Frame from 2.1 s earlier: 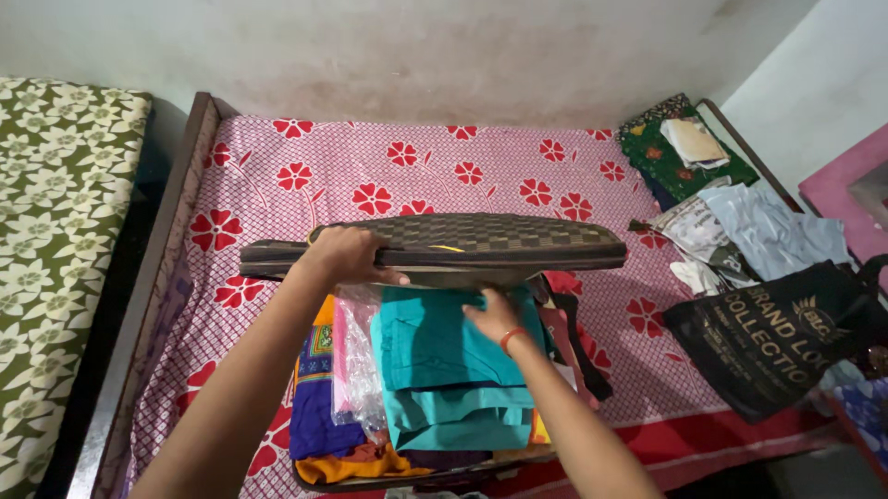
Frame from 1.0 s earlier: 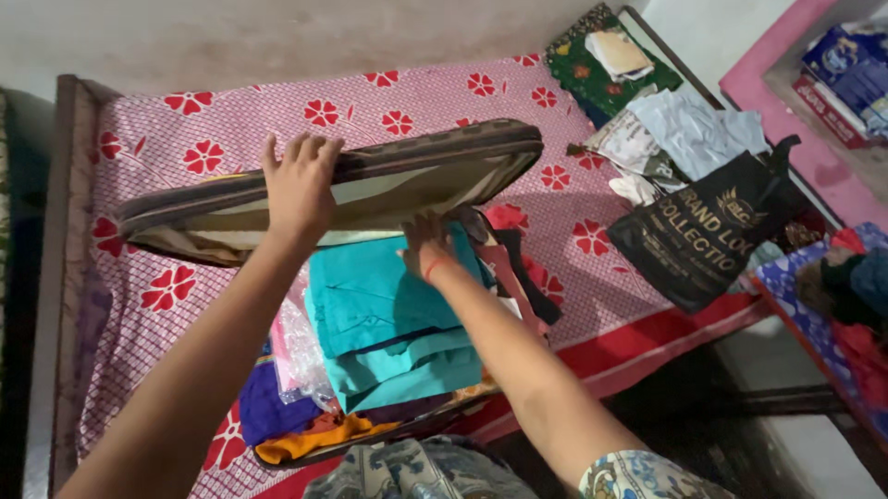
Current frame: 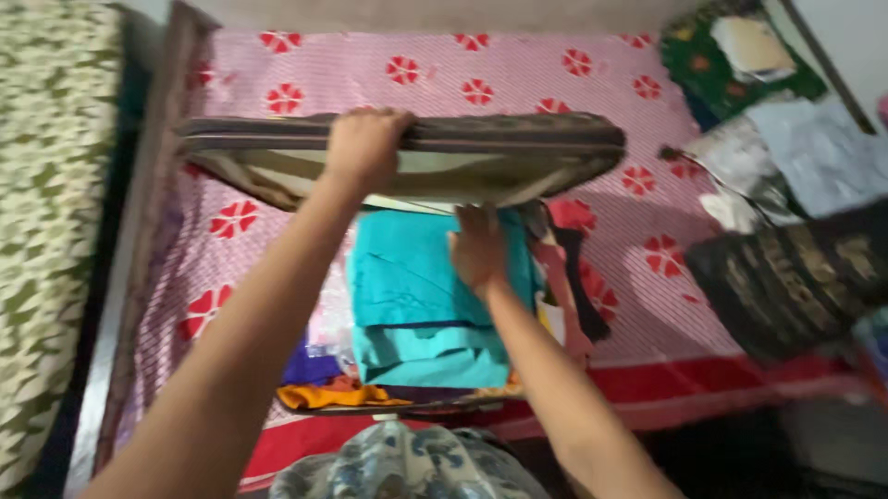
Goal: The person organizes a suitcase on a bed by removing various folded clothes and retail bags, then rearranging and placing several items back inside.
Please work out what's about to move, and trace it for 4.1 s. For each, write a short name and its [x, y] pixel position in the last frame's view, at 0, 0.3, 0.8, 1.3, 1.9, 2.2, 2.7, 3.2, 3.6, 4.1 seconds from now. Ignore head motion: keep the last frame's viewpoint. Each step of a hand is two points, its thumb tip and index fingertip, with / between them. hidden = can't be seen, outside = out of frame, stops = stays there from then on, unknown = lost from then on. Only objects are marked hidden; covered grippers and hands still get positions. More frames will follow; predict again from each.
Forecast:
folded bright teal cloth: [430, 272] [433, 275] [431, 277] [436, 277] [440, 278] stops
right hand: [449, 236]/[458, 207] [454, 245]/[459, 220] [430, 295]/[441, 259] [405, 325]/[408, 282] [393, 312]/[397, 289] [394, 319]/[406, 308] [377, 354]/[383, 340] [367, 355]/[373, 297] [371, 336]/[365, 302] [370, 338]/[360, 300]

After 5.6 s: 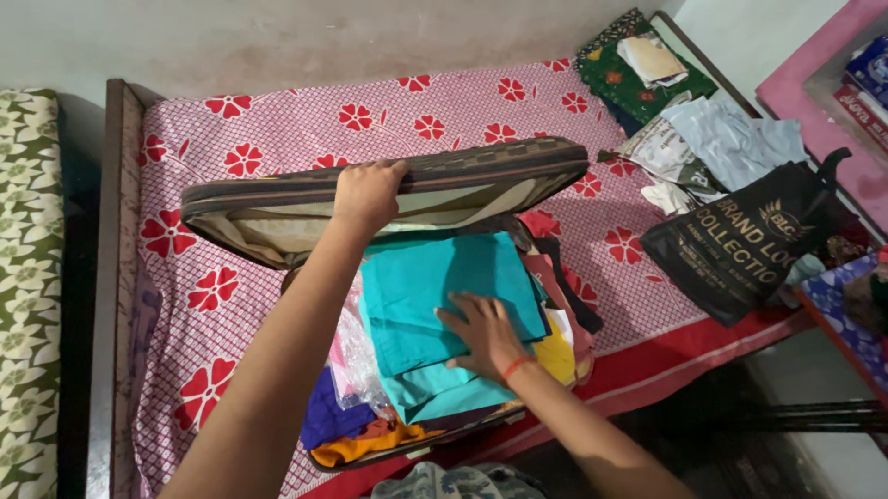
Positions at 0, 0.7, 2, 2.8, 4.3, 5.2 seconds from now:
brown checkered suitcase: [397, 198] [401, 198] [399, 201] [403, 199] [400, 200] [399, 180]
folded bright teal cloth: [452, 298] [453, 299] [451, 291] [453, 295] [448, 294] [466, 210]
left hand: [388, 189]/[400, 175] [391, 186]/[401, 174] [389, 196]/[399, 182] [392, 194]/[402, 180] [387, 194]/[399, 178] [389, 171]/[392, 165]
right hand: [452, 369]/[438, 308] [448, 357]/[434, 319] [437, 336]/[436, 327] [443, 352]/[436, 329] [439, 305]/[424, 284] [497, 189]/[466, 176]

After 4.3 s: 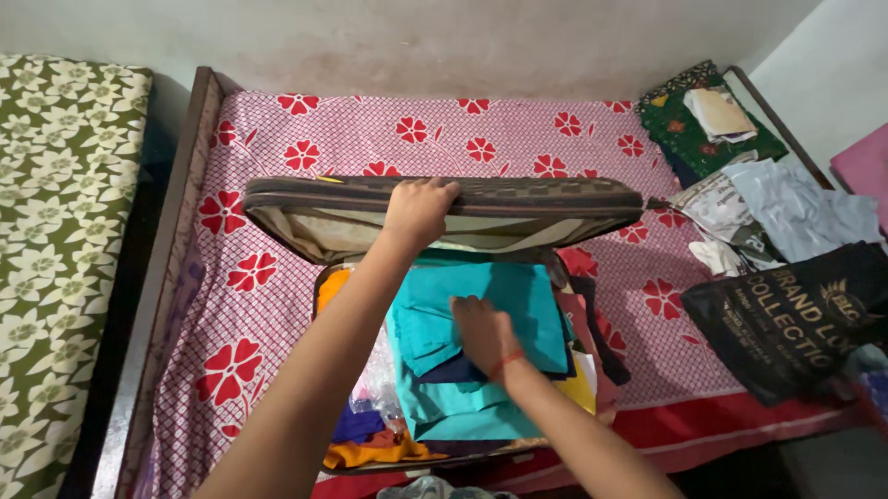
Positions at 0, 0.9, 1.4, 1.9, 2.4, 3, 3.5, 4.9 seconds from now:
brown checkered suitcase: [448, 216] [451, 197] [464, 197] [459, 198] [461, 193] [468, 201] [468, 209] [453, 214]
folded bright teal cloth: [479, 316] [514, 237] [507, 254] [452, 254] [458, 225] [474, 251] [468, 255] [501, 240]
left hand: [437, 208]/[451, 194] [442, 187]/[446, 181] [437, 173]/[447, 167] [436, 176]/[447, 172] [438, 177]/[454, 172] [441, 185]/[459, 180] [440, 192]/[461, 187] [439, 198]/[450, 195]
right hand: [467, 325]/[456, 301] [547, 221]/[519, 204] [517, 269]/[491, 256] [464, 250]/[444, 233] [476, 227]/[474, 219] [494, 246]/[488, 229] [489, 267]/[475, 263] [464, 253]/[477, 266]

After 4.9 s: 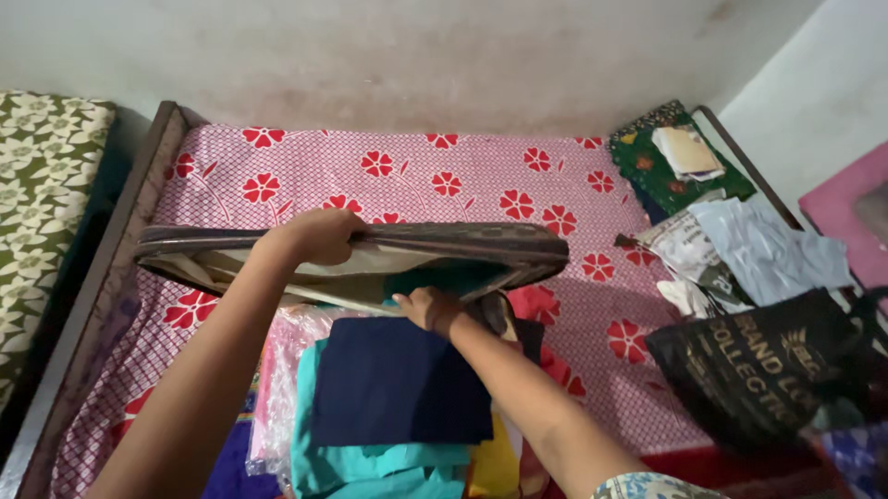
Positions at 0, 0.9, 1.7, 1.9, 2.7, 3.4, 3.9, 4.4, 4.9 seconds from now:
folded navy blue cloth: [402, 381] [402, 381] [393, 369] [391, 369] [384, 354] [390, 353] [370, 350] [354, 355] [376, 350]
left hand: [346, 245]/[362, 241] [364, 254]/[376, 248] [362, 254]/[372, 247] [359, 256]/[372, 249] [363, 261]/[376, 254] [365, 260]/[384, 252] [370, 264]/[380, 257] [366, 265]/[382, 258] [360, 263]/[377, 256]
right hand: [395, 295]/[413, 307] [441, 372]/[465, 344] [431, 428]/[456, 358] [441, 445]/[449, 361] [455, 360]/[463, 322] [436, 405]/[496, 358] [422, 360]/[410, 326] [381, 360]/[379, 330] [348, 357]/[348, 331]

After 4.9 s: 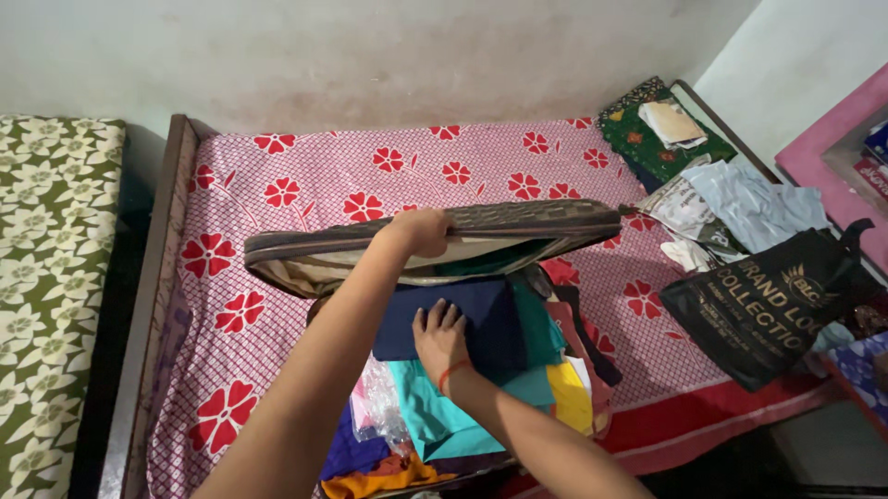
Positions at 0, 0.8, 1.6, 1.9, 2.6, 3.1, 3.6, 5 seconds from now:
folded navy blue cloth: [451, 322] [475, 321] [509, 263] [344, 287] hidden hidden hidden hidden
folded dark teal-green cloth: [513, 363] [513, 363] [513, 363] [513, 363] [513, 363] [513, 363] [473, 343] [462, 323]
right hand: [426, 331]/[421, 308] [533, 313]/[479, 296] [453, 256]/[449, 233] [393, 280]/[386, 262] [377, 293]/[373, 282] [473, 328]/[470, 309] [484, 406]/[472, 326] [527, 323]/[508, 311]

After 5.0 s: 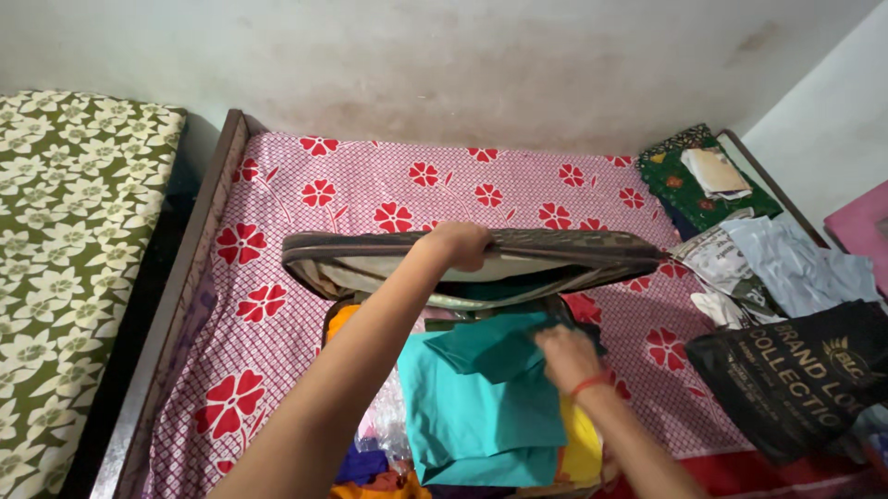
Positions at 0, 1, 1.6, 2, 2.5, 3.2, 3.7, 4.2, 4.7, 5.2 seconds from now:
folded dark teal-green cloth: [493, 347] [514, 298] [500, 291] [480, 295] [482, 284] [501, 276] [504, 290] [510, 284] [511, 288] [504, 282]
right hand: [548, 354]/[530, 339] [558, 284]/[556, 248] [530, 250]/[534, 236] [503, 268]/[503, 249] [508, 259]/[507, 240] [536, 263]/[533, 248] [530, 280]/[522, 269] [546, 275]/[552, 250] [534, 285]/[532, 252] [536, 328]/[534, 311]

